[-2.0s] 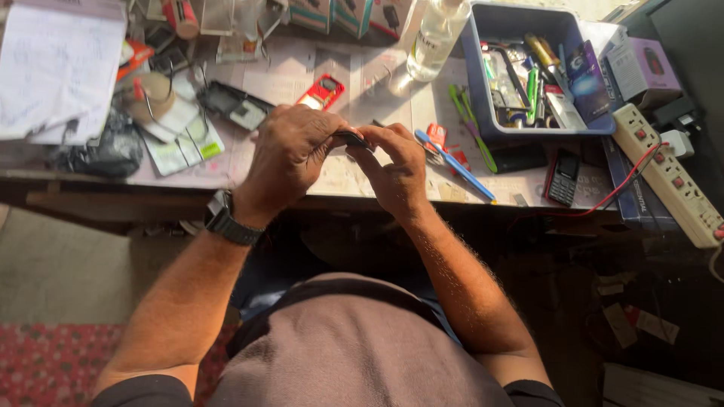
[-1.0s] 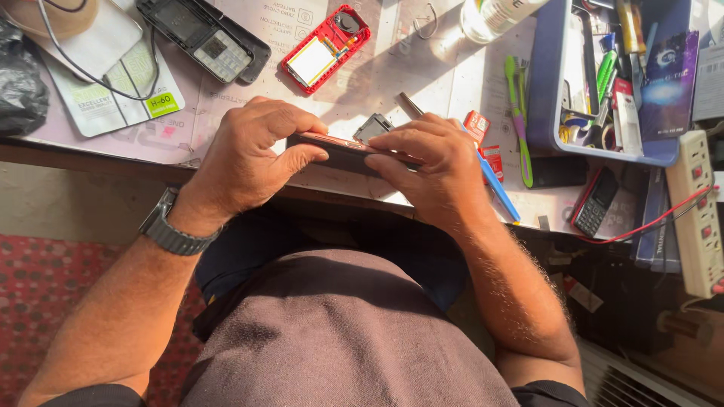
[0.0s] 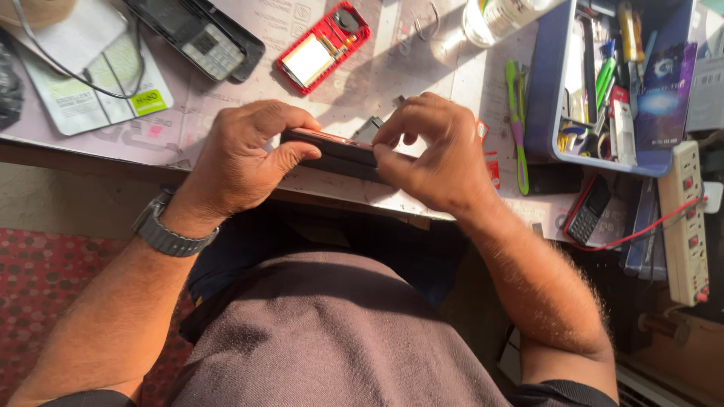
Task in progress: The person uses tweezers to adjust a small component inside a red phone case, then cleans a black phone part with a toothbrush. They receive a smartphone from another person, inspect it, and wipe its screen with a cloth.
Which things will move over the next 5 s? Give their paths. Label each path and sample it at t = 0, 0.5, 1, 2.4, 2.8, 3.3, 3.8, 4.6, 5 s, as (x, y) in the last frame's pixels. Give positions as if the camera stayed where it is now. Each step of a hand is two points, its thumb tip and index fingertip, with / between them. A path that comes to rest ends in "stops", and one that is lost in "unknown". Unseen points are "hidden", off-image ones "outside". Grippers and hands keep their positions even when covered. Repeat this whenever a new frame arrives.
black smartphone with copper edge: (343, 155) (344, 156) (358, 158) (401, 161) (400, 166) (403, 158) (394, 148) (317, 119) (336, 101)
left hand: (319, 154)/(313, 128) (319, 155)/(314, 130) (320, 153)/(315, 128) (393, 149)/(374, 148) (390, 147)/(375, 149) (406, 145)/(406, 134) (402, 124)/(405, 108) (288, 76)/(298, 59) (293, 46)/(295, 24)
right hand: (386, 155)/(383, 145) (390, 159)/(390, 149) (403, 167)/(409, 149) (417, 153)/(420, 137) (414, 153)/(417, 143) (421, 153)/(424, 134) (399, 144)/(414, 123) (353, 125)/(347, 104) (378, 161)/(381, 146)

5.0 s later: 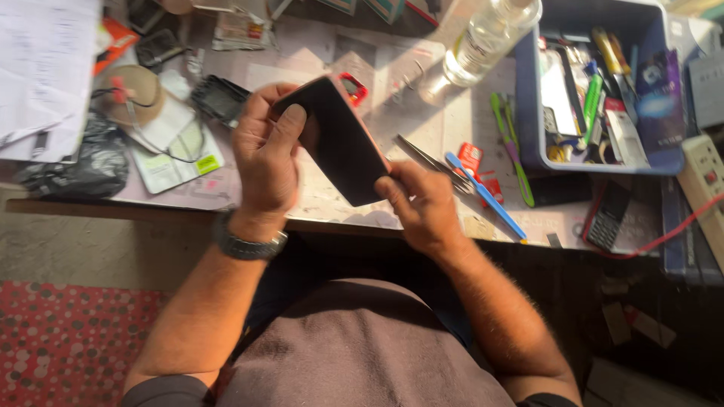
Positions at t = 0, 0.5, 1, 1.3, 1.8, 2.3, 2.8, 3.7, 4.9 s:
black smartphone with copper edge: (336, 140) (344, 165) (364, 169) (405, 169) (531, 193) (539, 188) (480, 177) (437, 122) (437, 117)
left hand: (296, 105)/(297, 92) (296, 150)/(292, 142) (321, 178)/(315, 160) (358, 164)/(362, 149) (492, 187)/(529, 169) (510, 175)/(550, 159) (460, 143)/(493, 181) (399, 61)/(463, 111) (402, 61)/(456, 113)
right hand: (379, 184)/(381, 172) (414, 170)/(398, 168) (426, 174)/(411, 157) (465, 184)/(466, 167) (567, 209)/(575, 195) (609, 186)/(595, 180) (553, 145)/(542, 135) (373, 195)/(392, 122) (539, 110)/(520, 128)

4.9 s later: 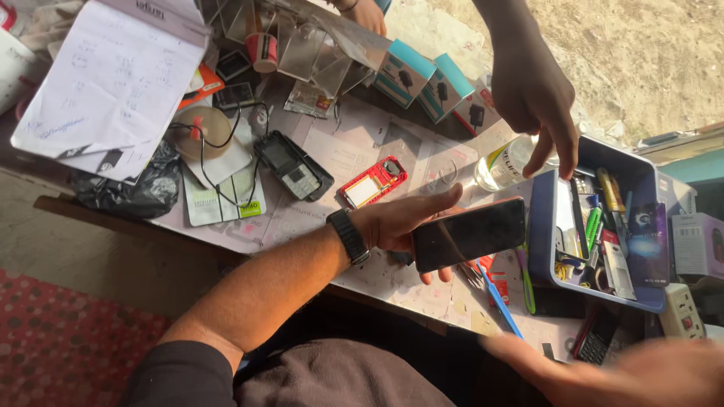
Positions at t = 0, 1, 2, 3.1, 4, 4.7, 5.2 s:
left hand: (453, 184)/(483, 230) (448, 181)/(487, 239) (444, 181)/(483, 245) (447, 181)/(487, 242) (445, 174)/(491, 230) (445, 174)/(491, 235) (461, 184)/(492, 229)
right hand: (563, 256)/(537, 259) (478, 280)/(539, 242) (539, 268)/(538, 253) (529, 265)/(524, 252) (538, 251)/(533, 239) (536, 247)/(533, 236) (499, 267)/(514, 249)

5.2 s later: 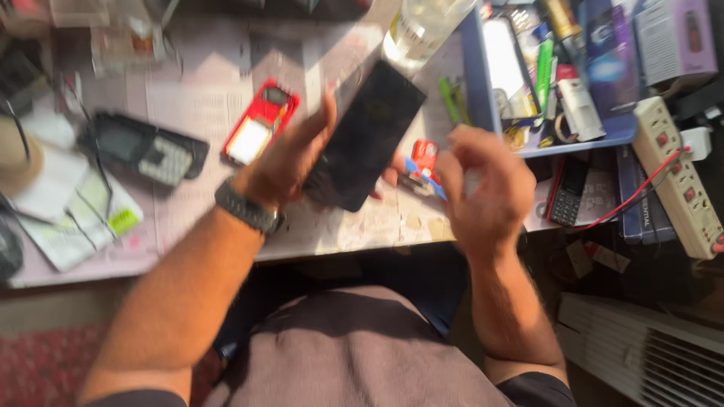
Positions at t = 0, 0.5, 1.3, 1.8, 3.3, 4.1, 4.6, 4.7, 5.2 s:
black smartphone with copper edge: (364, 136) (353, 125) (353, 131) (348, 128) (138, 179) (261, 236) (276, 170) (284, 158) (285, 179)
red phone case: (260, 123) (260, 123) (260, 123) (260, 123) (260, 123) (222, 81) (231, 73) stops
small black phone part: hidden hidden hidden (323, 191) (331, 187) (343, 142) stops
left hand: (324, 87)/(405, 123) (310, 50)/(405, 74) (302, 63)/(403, 93) (297, 59)/(400, 81) outside/(194, 142) (265, 235)/(259, 222) (290, 184)/(248, 143) (300, 197)/(251, 131) (298, 178)/(299, 155)
right hand: (426, 166)/(438, 138) (308, 267)/(339, 177) (313, 264)/(345, 176) (318, 259)/(346, 177) (346, 210)/(341, 188) (229, 93)/(192, 71) (353, 208)/(344, 172) (347, 215)/(342, 177) (323, 129)/(320, 116)

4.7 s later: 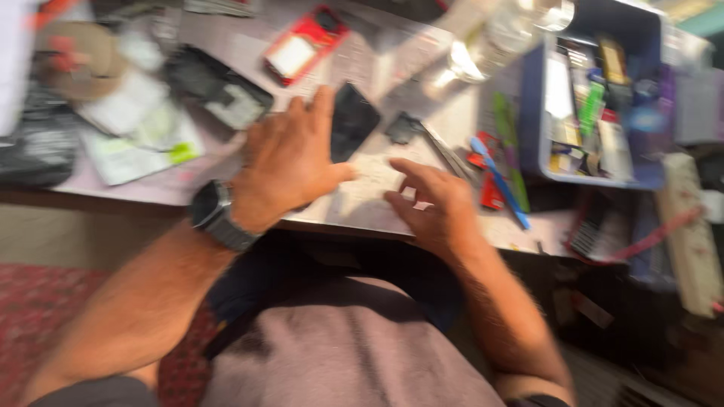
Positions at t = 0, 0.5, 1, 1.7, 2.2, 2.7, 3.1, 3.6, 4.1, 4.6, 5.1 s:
black smartphone with copper edge: (342, 130) (342, 148) (340, 98) (336, 99) (335, 114) (317, 119) (325, 155) (349, 167) (331, 166) stops
phone display panel with orange flex cable: hidden hidden hidden hidden hidden outside outside (602, 58) (545, 135) (507, 182) (526, 178)
left hand: (347, 170)/(319, 97) (360, 147)/(362, 128) (323, 26)/(386, 75) outside/(386, 74) (314, 1)/(392, 69) (320, 4)/(389, 86) (357, 145)/(360, 135) (348, 168)/(335, 135) (376, 205)/(341, 138) (476, 179)/(536, 145) (480, 162)/(509, 145)
right hand: (388, 196)/(393, 158) (388, 110)/(385, 99) (348, 186)/(345, 152) (323, 131)/(339, 51) (317, 26)/outside outside outside outside (648, 135)/(628, 144) (593, 162)/(577, 163) (621, 164)/(603, 166)

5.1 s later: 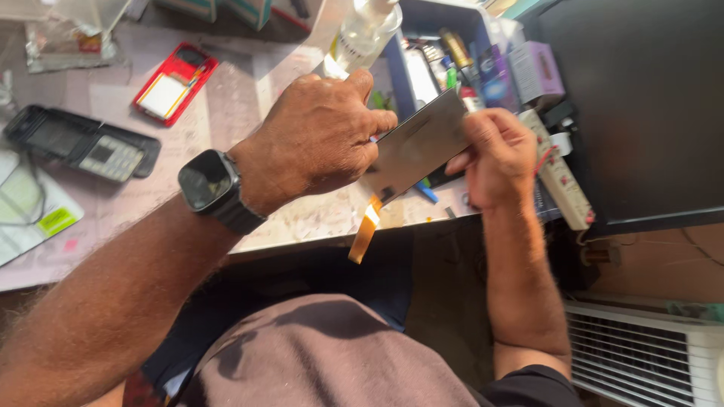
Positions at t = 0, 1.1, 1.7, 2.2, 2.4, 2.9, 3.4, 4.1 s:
phone display panel with orange flex cable: (414, 147) (405, 132) (427, 128) (381, 31) outside outside outside hidden
left hand: (367, 140)/(386, 120) (420, 212)/(445, 173) (424, 143)/(370, 49) (127, 220)/outside (152, 254)/(19, 226) (148, 195)/(130, 211) (141, 186)/(126, 202) (150, 186)/(133, 203)
right hand: (476, 116)/(465, 121) (454, 119)/(446, 127) (491, 125)/(485, 128) (455, 55)/(460, 46) outside outside outside (241, 46)/(247, 49)

